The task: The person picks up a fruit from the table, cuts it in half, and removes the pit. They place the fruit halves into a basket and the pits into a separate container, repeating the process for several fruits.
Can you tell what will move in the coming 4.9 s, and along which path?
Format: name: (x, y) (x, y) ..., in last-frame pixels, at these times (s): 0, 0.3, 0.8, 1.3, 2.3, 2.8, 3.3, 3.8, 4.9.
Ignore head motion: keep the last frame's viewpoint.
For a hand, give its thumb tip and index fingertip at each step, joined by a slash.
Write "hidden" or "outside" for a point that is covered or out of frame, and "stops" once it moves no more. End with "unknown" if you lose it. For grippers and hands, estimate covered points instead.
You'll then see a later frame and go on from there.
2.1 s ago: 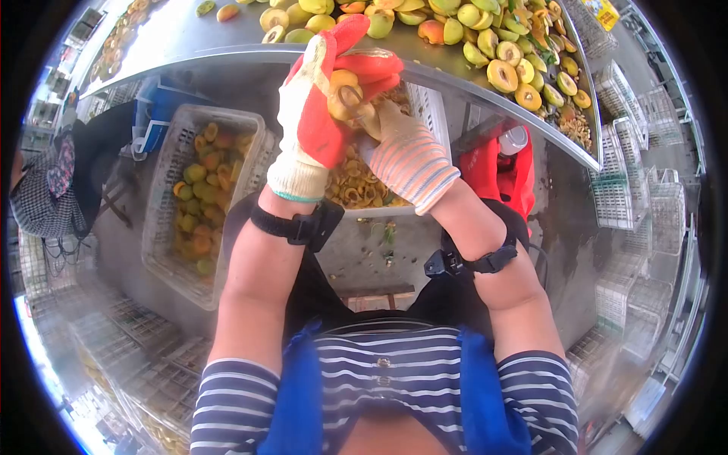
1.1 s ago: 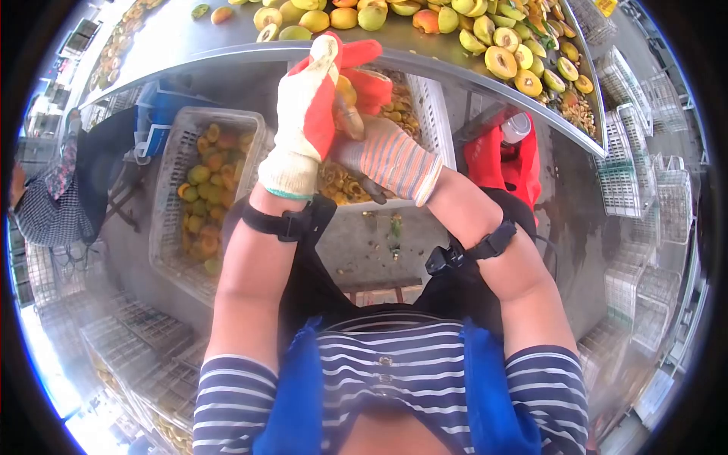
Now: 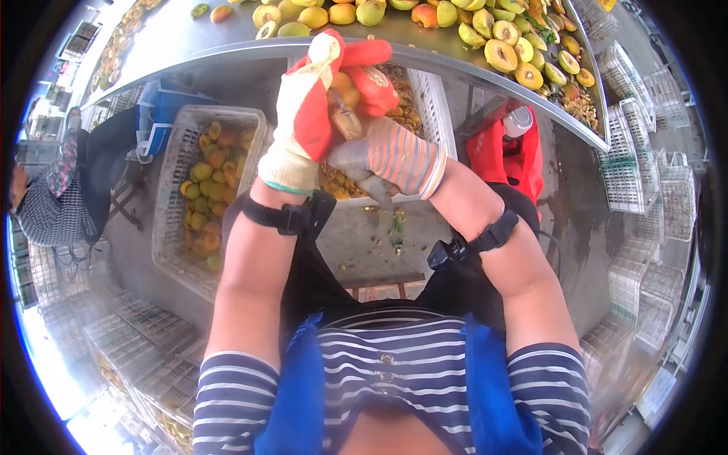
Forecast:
wooden-handled pitting knife: (346, 121) (350, 119) (405, 127) (492, 32) (348, 102) (368, 110) (361, 110) (348, 112) (347, 131)
large yellow fruit half: (500, 56) (500, 56) (500, 56) (445, 60) (335, 88) (354, 99) (349, 89) (352, 86) (360, 108)
left hand: (330, 34)/(379, 53) (319, 34)/(378, 51) (220, 68)/(217, 62) (344, 30)/(359, 25) (300, 45)/(348, 37) (355, 55)/(374, 68) (341, 35)/(377, 50) (342, 36)/(384, 51) (360, 64)/(388, 79)
right hand: (335, 164)/(323, 153) (343, 156)/(339, 153) (426, 142)/(412, 123) (479, 49)/(496, 37) (366, 121)/(371, 100) (386, 120)/(387, 108) (353, 146)/(353, 141) (330, 147)/(345, 153) (332, 169)/(337, 172)

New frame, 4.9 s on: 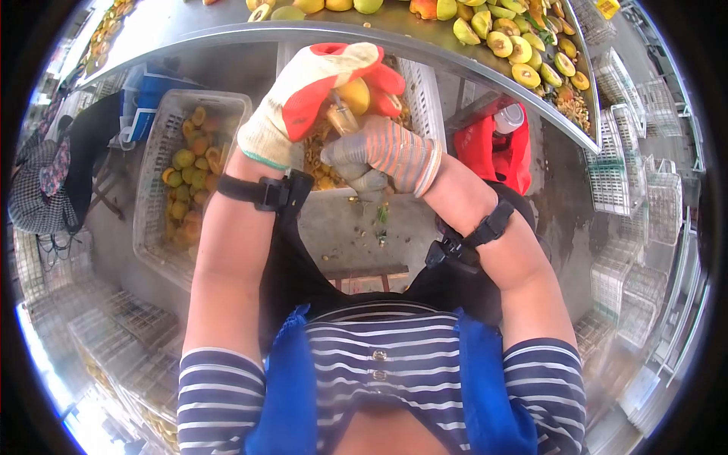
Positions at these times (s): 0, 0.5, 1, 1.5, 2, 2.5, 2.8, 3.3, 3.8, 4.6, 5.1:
wooden-handled pitting knife: (341, 118) (336, 122) (405, 170) (448, 24) (393, 4) (334, 79) (336, 80) (350, 98) (340, 113) (336, 110) (342, 120)
large yellow fruit half: (351, 96) (313, 74) hidden hidden hidden hidden hidden hidden hidden hidden hidden
yellow-green fruit half: (466, 32) (466, 32) (466, 32) (418, 41) (370, 55) (327, 73) (324, 78) (337, 74) (340, 87) (343, 91) (348, 92)
left hand: (362, 49)/(388, 67) (291, 28)/(339, 31) (163, 92)/(163, 86) (270, 14)/(289, 8) (352, 9)/outside (283, 23)/(333, 18) (293, 25)/(341, 28) (329, 19)/(366, 26) (349, 40)/(369, 62) (353, 37)/(365, 50) (359, 46)/(378, 57)
right hand: (324, 157)/(329, 161) (326, 167)/(323, 149) (419, 187)/(412, 176) (454, 50)/(441, 31) (372, 30)/(391, 26) (334, 104)/(345, 68) (337, 106)/(329, 71) (335, 123)/(334, 95) (323, 143)/(315, 120) (318, 143)/(317, 147) (324, 148)/(326, 154)

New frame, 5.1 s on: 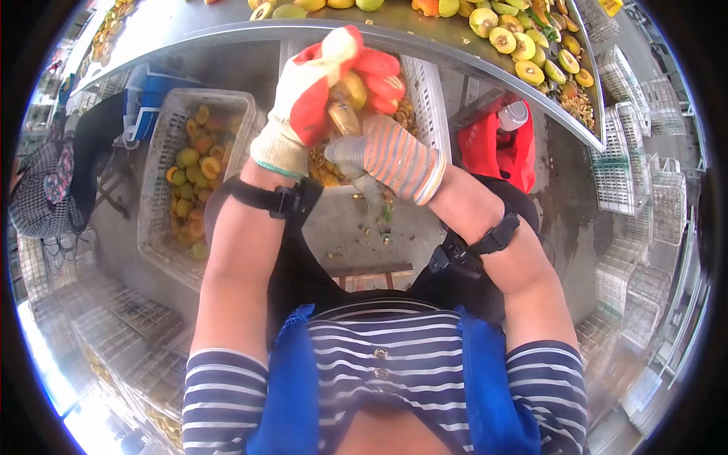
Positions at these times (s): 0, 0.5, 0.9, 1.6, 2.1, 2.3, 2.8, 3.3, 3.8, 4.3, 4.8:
wooden-handled pitting knife: (344, 117) (342, 104) (398, 173) (503, 21) (406, 22) (355, 85) (342, 79) (342, 90) (342, 90) (336, 94) (338, 109)
yellow-green fruit half: (350, 90) (336, 69) hidden hidden hidden hidden hidden hidden hidden hidden hidden
small yellow fruit half: (502, 40) (502, 40) (502, 40) (495, 39) (331, 65) (316, 63) (317, 57) (325, 65) (334, 67) (328, 63) (339, 77)
left hand: (358, 43)/(379, 54) (315, 17)/(367, 32) (195, 72)/(209, 70) (324, 2)/(345, 3) (305, 28)/(348, 13) (290, 23)/(334, 8) (291, 19)/(327, 7) (305, 20)/(334, 13) (324, 25)/(341, 19) (308, 16)/(342, 8) (351, 25)/(385, 28)
right hand: (326, 145)/(328, 151) (331, 138)/(340, 141) (414, 187)/(405, 173) (487, 31)/(500, 27) (382, 61)/(391, 24) (358, 105)/(361, 68) (342, 105)/(358, 84) (346, 123)/(334, 91) (326, 116)/(331, 100) (319, 128)/(312, 110) (336, 160)/(322, 147)

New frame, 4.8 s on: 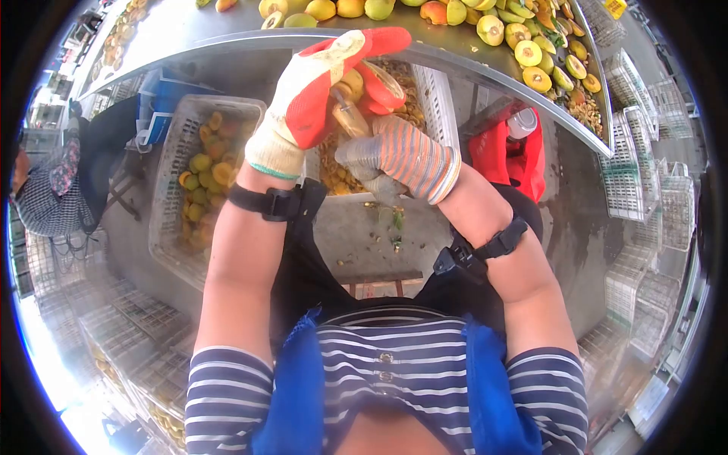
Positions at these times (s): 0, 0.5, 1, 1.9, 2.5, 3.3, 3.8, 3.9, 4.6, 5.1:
wooden-handled pitting knife: (349, 118) (392, 147) (487, 23) (366, 87) (351, 99) (347, 96) (350, 107) (351, 109) (364, 119) (360, 123)
small yellow fruit half: (349, 86) (236, 99) hidden hidden hidden hidden hidden hidden hidden hidden
yellow-green fruit half: (490, 30) (490, 30) (492, 24) (316, 67) (328, 75) (327, 76) (324, 89) (328, 91) (366, 97) (361, 100)
left hand: (360, 36)/(393, 38) (225, 58)/(242, 50) (305, 17)/(322, 14) (281, 25)/(327, 6) (311, 37)/(355, 28) (316, 37)/(351, 30) (315, 52)/(358, 51) (318, 53)/(360, 53) (376, 61)/(388, 66) (376, 66)/(397, 75)
right hand: (348, 168)/(333, 155) (400, 160)/(397, 144) (476, 31)/(493, 23) (351, 112)/(370, 69) (345, 120)/(340, 91) (337, 120)/(346, 102) (368, 128)/(371, 108) (371, 127)/(374, 111) (368, 154)/(364, 144) (341, 153)/(344, 152)

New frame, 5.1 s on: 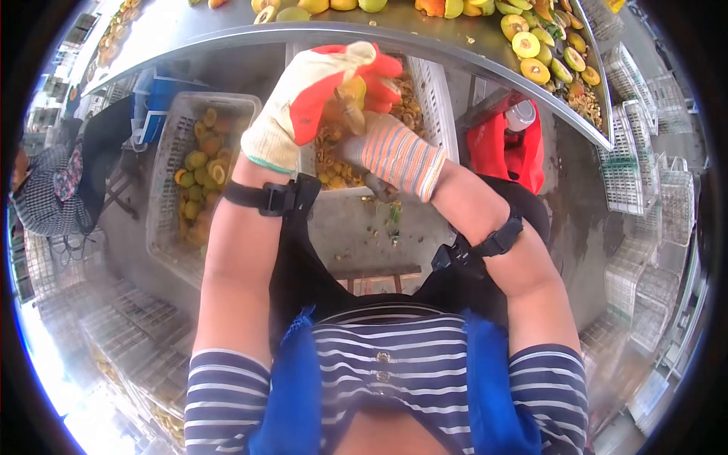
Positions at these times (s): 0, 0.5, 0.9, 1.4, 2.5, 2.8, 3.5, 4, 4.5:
wooden-handled pitting knife: (353, 116) (348, 122) (352, 122) (362, 114) (526, 7) (369, 50) (322, 84) (340, 95) hidden
yellow-green fruit half: (353, 92) (346, 98) (351, 94) (335, 81) hidden hidden hidden hidden hidden
pale yellow fruit half: (526, 44) (526, 44) (526, 44) (526, 44) (499, 19) (346, 79) (284, 72) (319, 77) hidden
left hand: (367, 57)/(390, 66) (353, 60)/(377, 68) (361, 56)/(387, 60) (319, 29)/(368, 38) (334, 6)/(356, 1) (315, 26)/(364, 11) (246, 33)/(288, 15) (295, 31)/(335, 25) (340, 59)/(344, 74)
right hand: (334, 147)/(337, 146) (328, 159)/(333, 164) (344, 162)/(340, 166) (350, 148)/(344, 137) (497, 23)/(508, 23) (356, 68)/(376, 39) (324, 98)/(327, 67) (352, 112)/(351, 84) (358, 122)/(353, 99)

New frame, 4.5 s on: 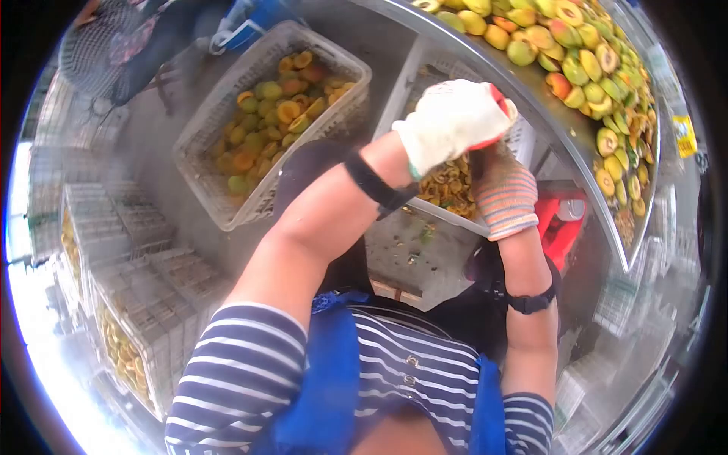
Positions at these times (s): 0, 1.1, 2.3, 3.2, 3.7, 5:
wooden-handled pitting knife: hidden (487, 142) hidden (497, 119) (481, 141) (462, 125)
golden yellow fruit half: (605, 182) (605, 182) (607, 183) (499, 101) (480, 130) (490, 110)
left hand: (509, 103)/(495, 111) (542, 97)/(541, 124) (493, 54)/(492, 46) (513, 62)/(542, 82) (522, 121)/(520, 130) (501, 65)/(516, 90)
right hand: (477, 154)/(483, 133) (469, 173)/(467, 172) (607, 173)/(613, 171) (485, 139)/(509, 125) (492, 162)/(496, 148) (445, 144)/(451, 118)

